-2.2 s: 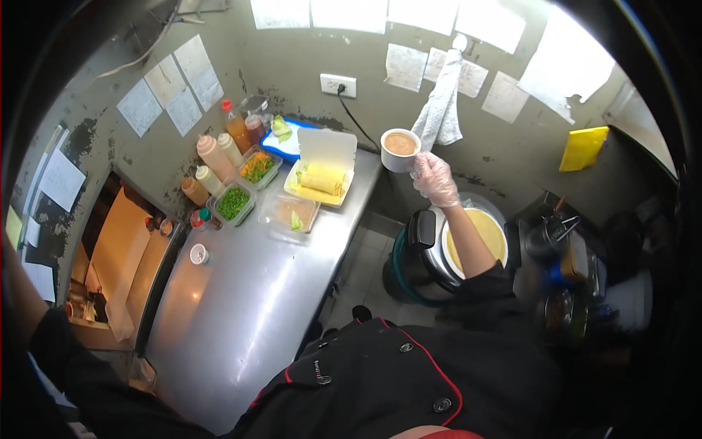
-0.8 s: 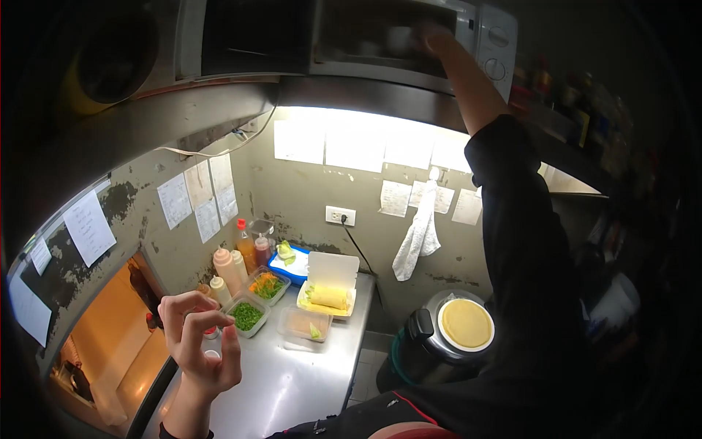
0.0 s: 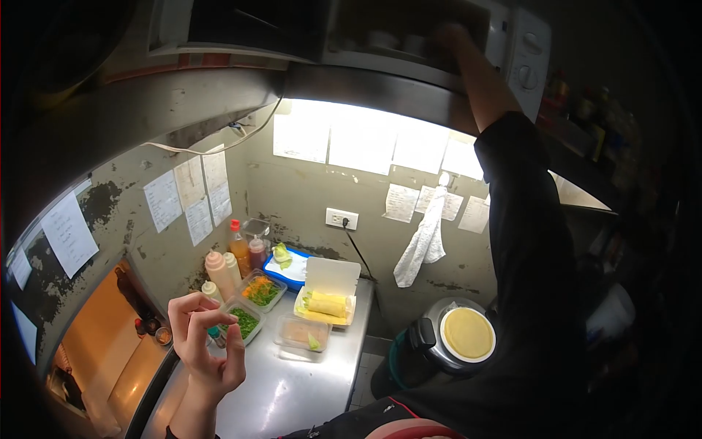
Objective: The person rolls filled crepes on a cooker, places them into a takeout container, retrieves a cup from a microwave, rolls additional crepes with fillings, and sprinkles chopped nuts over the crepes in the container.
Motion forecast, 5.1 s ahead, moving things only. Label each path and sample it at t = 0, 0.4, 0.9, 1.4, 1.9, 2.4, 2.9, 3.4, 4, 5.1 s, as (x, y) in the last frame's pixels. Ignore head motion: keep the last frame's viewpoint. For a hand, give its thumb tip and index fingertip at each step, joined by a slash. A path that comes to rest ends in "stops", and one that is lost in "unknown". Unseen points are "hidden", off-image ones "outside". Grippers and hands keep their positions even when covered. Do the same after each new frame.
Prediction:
small white cup of filling: (382, 42) (383, 35) (384, 27) (385, 16) (437, 327) (490, 362) (518, 332) (472, 361) (480, 327) hidden
small white cup lid: hidden hidden hidden hidden hidden hidden hidden (494, 351) (508, 359) hidden
microwave door: (246, 25) (246, 25) (246, 25) (246, 25) (320, 11) (438, 39) (482, 52) hidden hidden hidden
shredded vegetable filling: hidden hidden hidden hidden hidden hidden hidden (468, 362) hidden (477, 332)
left hand: (231, 330)/(227, 320) (228, 341)/(221, 335) (207, 350)/(195, 342) (239, 313)/(218, 292) (392, 108)/(323, 42) (495, 112)/(485, 99) (507, 284)/(506, 286) (464, 349)/(474, 354) (487, 334)/(489, 321) (466, 362)/(461, 364)
right hand: (425, 25)/(429, 21) (367, 37)/(367, 31) (359, 44)/(361, 39) (365, 32)/(367, 28) (439, 349)/(434, 316) (488, 370)/(493, 350) (519, 335)/(526, 319) (491, 349)/(494, 342) (500, 357)/(511, 348) (516, 377)/(513, 382)

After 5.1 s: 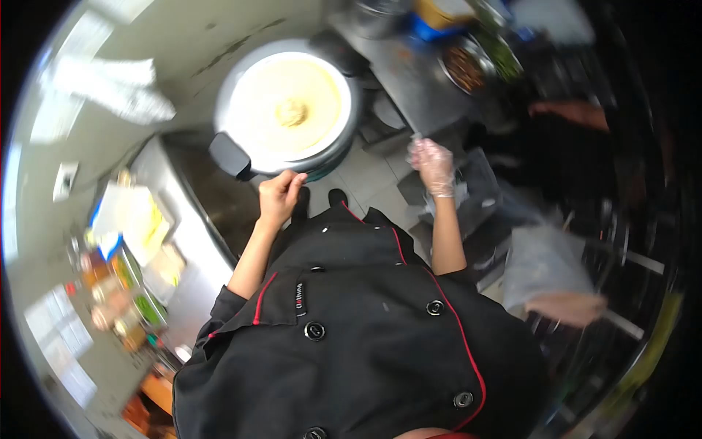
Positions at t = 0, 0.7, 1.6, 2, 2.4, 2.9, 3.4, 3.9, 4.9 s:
left hand: (303, 175)/(300, 181) (227, 216)/(227, 211) (240, 206)/(239, 200) (243, 213)/(244, 207) (242, 218)/(242, 212) (238, 211)/(238, 205) (236, 210)/(235, 204) (237, 207)/(237, 201) (235, 199)/(235, 191)
right hand: (415, 142)/(415, 150) (311, 108)/(310, 109) (280, 122)/(263, 100) (283, 138)/(270, 123) (313, 119)/(293, 85) (311, 119)/(285, 95) (323, 124)/(295, 88) (293, 128)/(276, 106) (279, 116)/(266, 105)

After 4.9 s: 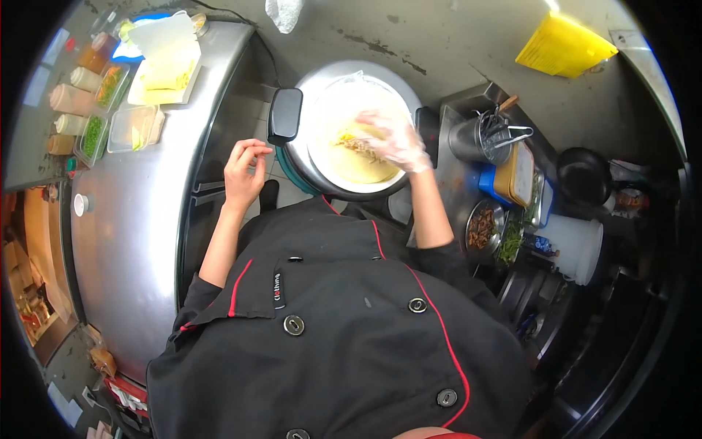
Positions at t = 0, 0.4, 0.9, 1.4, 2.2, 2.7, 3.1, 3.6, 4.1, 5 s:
left hand: (261, 154)/(268, 149) (263, 156)/(269, 152) (264, 157)/(270, 153) (263, 154)/(271, 151) (276, 152)/(284, 149) (265, 149)/(272, 146) (281, 145)/(288, 143) (276, 146)/(285, 143) (273, 148)/(281, 145) (325, 157)/(334, 156)
right hand: (359, 142)/(359, 122) (377, 164)/(383, 131) (405, 127)/(397, 123) (372, 144)/(379, 127) (336, 141)/(341, 133) (376, 153)/(388, 120) (378, 161)/(385, 135) (350, 152)/(358, 131) (350, 150)/(360, 128) (378, 158)/(388, 139)

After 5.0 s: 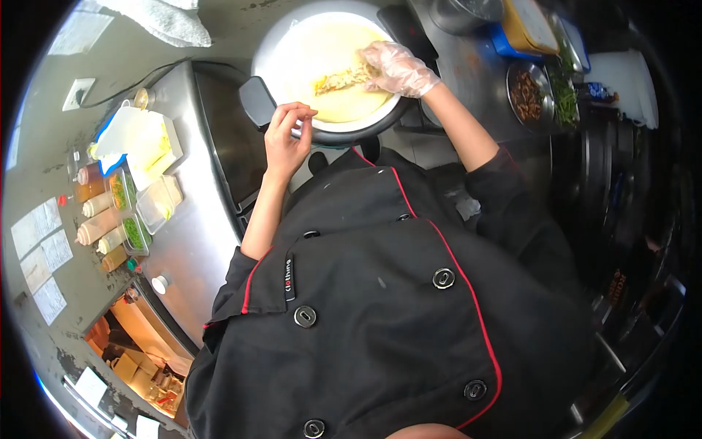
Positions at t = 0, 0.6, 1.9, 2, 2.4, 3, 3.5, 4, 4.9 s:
yellow crepe: (338, 72) (341, 74) (337, 66) (337, 66) (337, 72) (337, 70) (336, 68) (330, 70) (343, 58)
shredded vegetable filling: (342, 79) (364, 77) (364, 77) (364, 77) (364, 77) (364, 77) (348, 77) (345, 77) hidden
left hand: (307, 117)/(312, 111) (378, 107)/(373, 99) (389, 89)/(385, 83) (389, 90)/(386, 83) (379, 79)/(376, 74) (360, 105)/(354, 95) (356, 100)/(354, 98) (322, 113)/(324, 100) (349, 74)/(341, 47)
right hand: (364, 82)/(361, 59) (434, 103)/(433, 93) (428, 108)/(429, 99) (428, 107)/(428, 98) (389, 100)/(384, 104) (381, 120)/(369, 104) (361, 96)/(357, 84) (368, 89)/(363, 81) (352, 39)/(355, 31)

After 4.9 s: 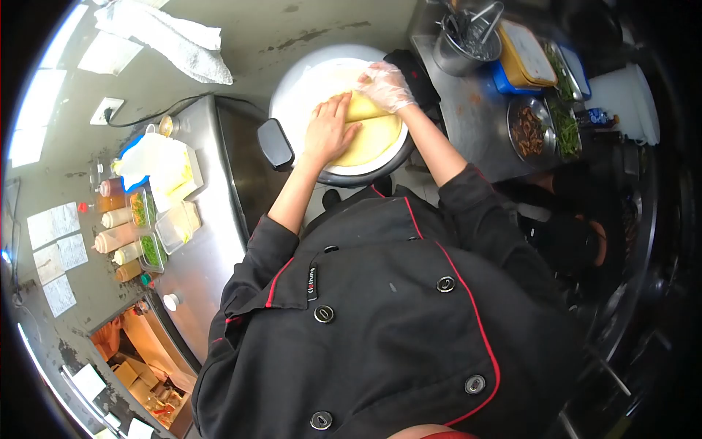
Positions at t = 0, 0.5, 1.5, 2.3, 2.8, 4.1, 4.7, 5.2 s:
yellow crepe: (353, 103) (351, 108) (354, 103) (343, 110) (335, 113) (342, 123) (335, 113) (340, 119)
left hand: (356, 121)/(350, 95) (350, 126)/(341, 104) (360, 127)/(361, 101) (319, 128)/(322, 109) (308, 132)/(310, 128) (322, 153)/(333, 135) (189, 192)/(192, 186) (179, 227)/(177, 229)
right hand: (360, 86)/(364, 78) (361, 126)/(357, 99) (371, 127)/(361, 118) (362, 150)/(367, 112) (356, 145)/(365, 110) (333, 156)/(337, 126) (340, 149)/(332, 124) (338, 150)/(332, 124)

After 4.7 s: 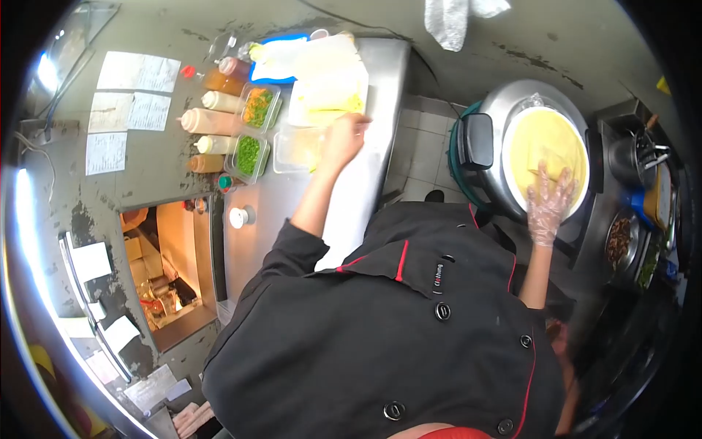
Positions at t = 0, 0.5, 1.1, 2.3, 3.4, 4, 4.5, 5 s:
yellow crepe: (547, 156) (549, 163) (554, 162) (557, 160) (556, 153) (555, 143) (557, 145) (562, 145)
lettuce leaf: (313, 162) (317, 158) (534, 142) (531, 157) hidden (522, 135) hidden hidden
left hand: (360, 126)/(366, 123) (309, 152)/(304, 153) (536, 139)/(535, 134) (534, 160)/(536, 156) (540, 163)/(541, 148) (541, 136)/(538, 125) (542, 138)/(560, 136) (544, 169)/(557, 137)
right hand: (532, 187)/(542, 163) (530, 186)/(541, 163) (526, 186)/(541, 164) (573, 192)/(581, 178) (566, 169)/(566, 156) (582, 136)/(579, 131) (570, 148)/(571, 138) (566, 164)/(574, 143)

